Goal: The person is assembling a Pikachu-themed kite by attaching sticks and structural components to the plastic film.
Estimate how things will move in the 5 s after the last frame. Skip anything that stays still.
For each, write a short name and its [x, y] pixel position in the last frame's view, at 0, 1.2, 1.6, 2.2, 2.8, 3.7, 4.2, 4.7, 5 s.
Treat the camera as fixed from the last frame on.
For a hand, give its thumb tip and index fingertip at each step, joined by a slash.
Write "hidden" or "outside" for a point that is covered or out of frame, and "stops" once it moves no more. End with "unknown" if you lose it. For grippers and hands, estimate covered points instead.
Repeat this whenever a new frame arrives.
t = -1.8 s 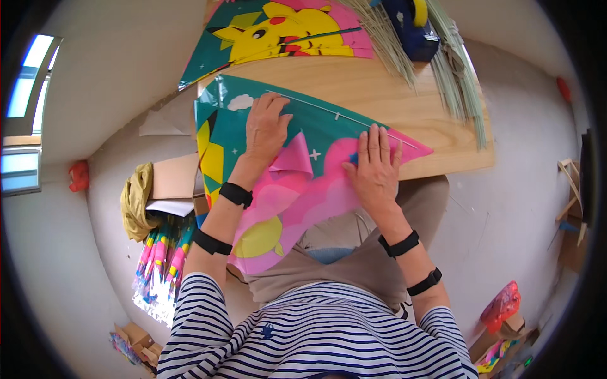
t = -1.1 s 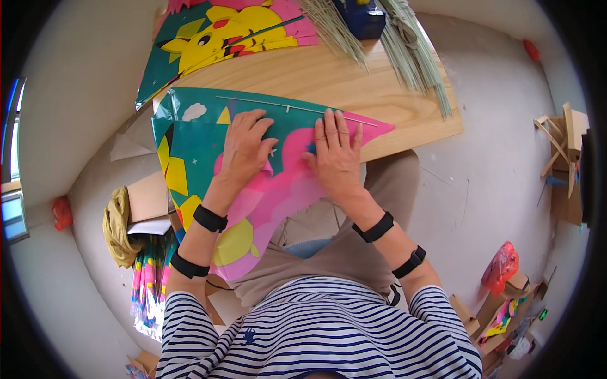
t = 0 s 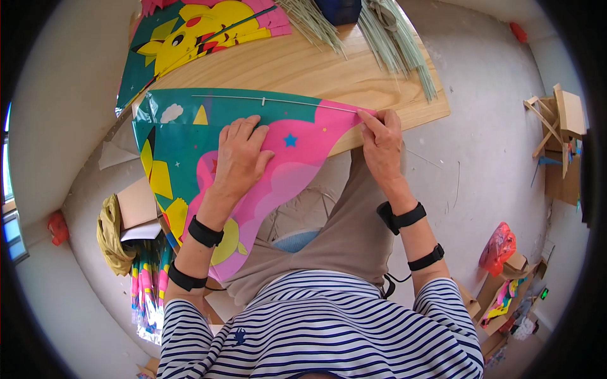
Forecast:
thin bamboo stick: hidden hidden hidden [292, 15] [240, 81] [245, 100] [237, 116] [242, 117] [249, 113]
right hand: [368, 128]/[361, 113] [319, 31]/[324, 32] [320, 30]/[319, 31] [339, 49]/[338, 54] [348, 142]/[345, 150] [354, 160]/[350, 166] [367, 39]/[364, 39] outside outside

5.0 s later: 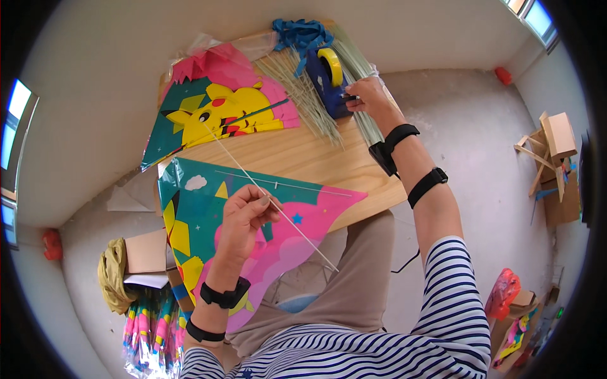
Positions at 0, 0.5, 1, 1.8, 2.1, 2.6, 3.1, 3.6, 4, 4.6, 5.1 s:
thin bamboo stick: [267, 196] [323, 200] [369, 182] [372, 178] [356, 171] hidden hidden hidden hidden hidden hidden
strip of clear tape: [343, 95] [382, 150] [394, 189] [395, 188] [392, 180] [384, 173] [386, 172] [385, 172] [386, 175] [379, 175] [283, 202]
left hand: [264, 196]/[265, 199] [321, 201]/[324, 202] [363, 175]/[364, 174] [368, 174]/[368, 172] [350, 167]/[350, 167] [289, 99]/[289, 97] [336, 100]/[335, 105] [337, 99]/[337, 102] [342, 105]/[340, 107] [308, 95]/[307, 84] [140, 157]/[137, 150]
right hand: [345, 88]/[348, 87] [416, 183]/[414, 187] [421, 257]/[418, 260] [418, 261]/[418, 261] [420, 260]/[420, 259] [421, 263]/[422, 260] [416, 259]/[416, 257] [413, 258]/[413, 258] [411, 260]/[411, 259] [416, 259]/[418, 253] [399, 245]/[401, 241]

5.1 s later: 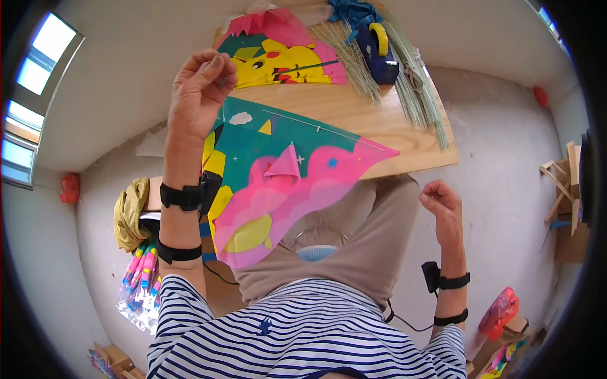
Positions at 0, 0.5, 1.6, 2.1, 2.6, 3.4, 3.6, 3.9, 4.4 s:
strip of clear tape: [332, 118] [304, 120] [314, 121] [315, 126] [315, 127] [315, 127] stops
left hand: [214, 61]/[213, 55] [178, 88]/[178, 80] [228, 101]/[226, 97] [233, 105]/[232, 101] [235, 105]/[233, 101] [238, 105]/[236, 101] [242, 105]/[240, 102] [246, 106]/[245, 103] [249, 108]/[248, 105]
right hand: [424, 197]/[426, 195] [422, 168]/[422, 164] [395, 147]/[396, 143] [391, 152]/[393, 150] [390, 154]/[392, 152] stops

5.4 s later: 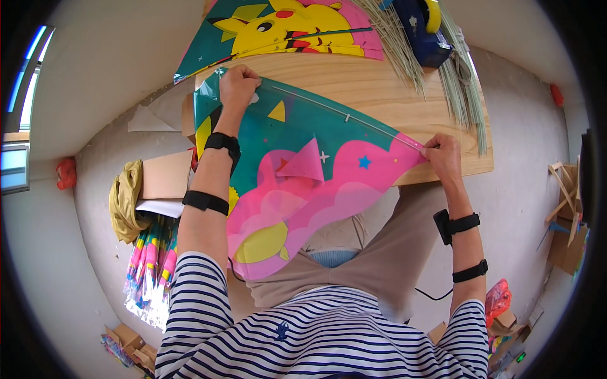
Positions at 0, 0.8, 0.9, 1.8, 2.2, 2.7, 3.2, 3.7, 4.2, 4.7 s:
left hand: [256, 83]/[253, 79] [275, 105]/[268, 81] [274, 114]/[266, 85] [278, 114]/[265, 85] [284, 115]/[270, 86] [283, 115]/[270, 85] [282, 114]/[268, 83] [300, 127]/[295, 96] [299, 127]/[293, 97] [295, 127]/[292, 98]
right hand: [423, 150]/[427, 148] [424, 151]/[427, 149] [423, 150]/[426, 147] [385, 113]/[384, 110] [288, 85]/[287, 84] [312, 97]/[309, 93] [350, 105]/[347, 105] [340, 107]/[337, 104] [371, 110]/[368, 110] [355, 122]/[353, 119]

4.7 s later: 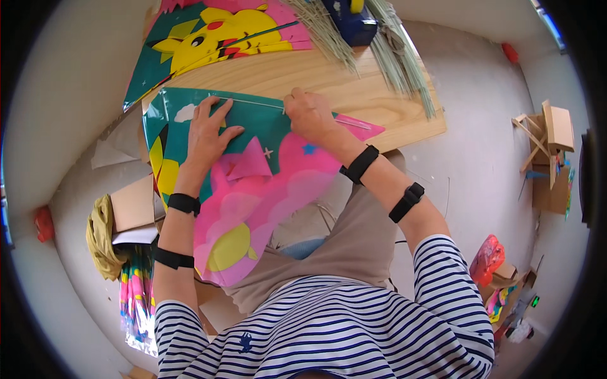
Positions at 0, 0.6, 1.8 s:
left hand: [239, 130]/[231, 103] [237, 129]/[230, 101] [252, 103]/[251, 100]
right hand: [296, 113]/[293, 111] [359, 128]/[358, 126] [316, 113]/[316, 113]

